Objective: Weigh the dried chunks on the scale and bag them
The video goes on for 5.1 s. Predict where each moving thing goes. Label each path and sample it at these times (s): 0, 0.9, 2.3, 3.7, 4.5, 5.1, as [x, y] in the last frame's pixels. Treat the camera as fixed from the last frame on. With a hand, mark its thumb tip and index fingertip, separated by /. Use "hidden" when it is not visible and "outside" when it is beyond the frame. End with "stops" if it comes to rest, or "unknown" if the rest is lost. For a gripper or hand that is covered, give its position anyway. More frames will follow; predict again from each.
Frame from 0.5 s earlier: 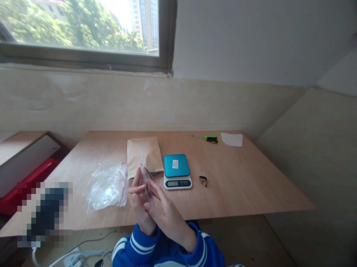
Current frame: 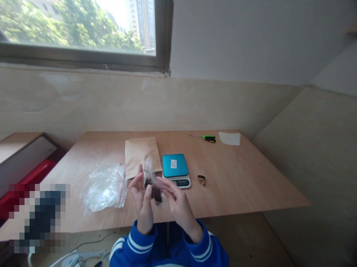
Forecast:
clear zip bag of dark dried chunks: [152, 187] [166, 188] [163, 197] [163, 193] [162, 195] [159, 191]
left hand: [148, 185]/[142, 175] [147, 178]/[148, 181] [156, 187]/[156, 186] [156, 185]/[156, 184] [154, 185]/[155, 184] [147, 181]/[146, 181]
right hand: [162, 189]/[156, 178] [184, 174]/[179, 176] [164, 185]/[163, 188] [167, 181]/[164, 187] [168, 184]/[163, 188] [173, 185]/[168, 186]

